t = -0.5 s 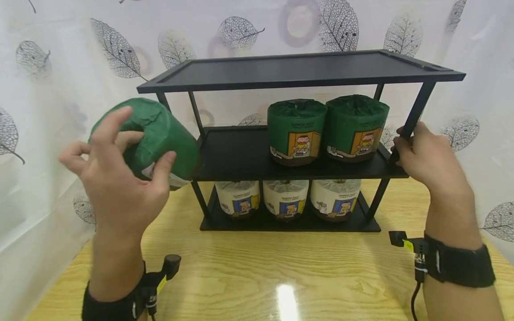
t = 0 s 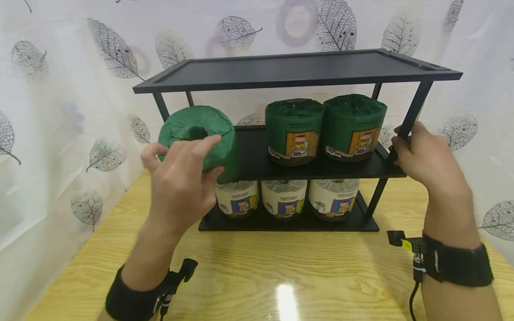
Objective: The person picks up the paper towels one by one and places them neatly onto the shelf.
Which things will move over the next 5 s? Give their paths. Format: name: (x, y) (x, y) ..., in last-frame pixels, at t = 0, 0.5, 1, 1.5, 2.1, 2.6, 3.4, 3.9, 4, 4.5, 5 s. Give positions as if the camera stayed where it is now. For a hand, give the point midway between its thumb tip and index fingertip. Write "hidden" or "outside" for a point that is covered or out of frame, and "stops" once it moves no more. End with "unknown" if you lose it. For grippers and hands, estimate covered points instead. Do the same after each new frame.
green-wrapped paper towel roll: (200, 145) (216, 141) (216, 140) (221, 136) (221, 134) (223, 136) (221, 136) (223, 136) stops
left hand: (216, 148) (217, 138) (211, 152) (218, 144) (238, 131) (233, 133) (250, 131) (248, 133) (248, 134) (241, 132) (253, 134)

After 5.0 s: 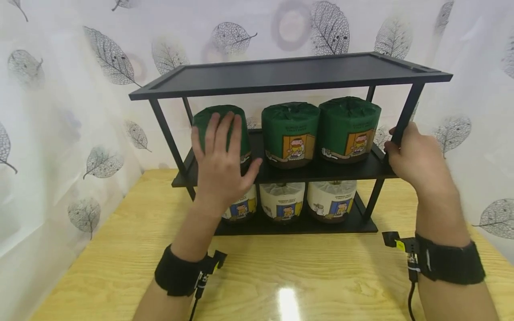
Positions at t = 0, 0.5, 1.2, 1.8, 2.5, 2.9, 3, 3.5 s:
left hand: (249, 138) (253, 140) (241, 136) (253, 135) (247, 136) (240, 138) (239, 138) unknown

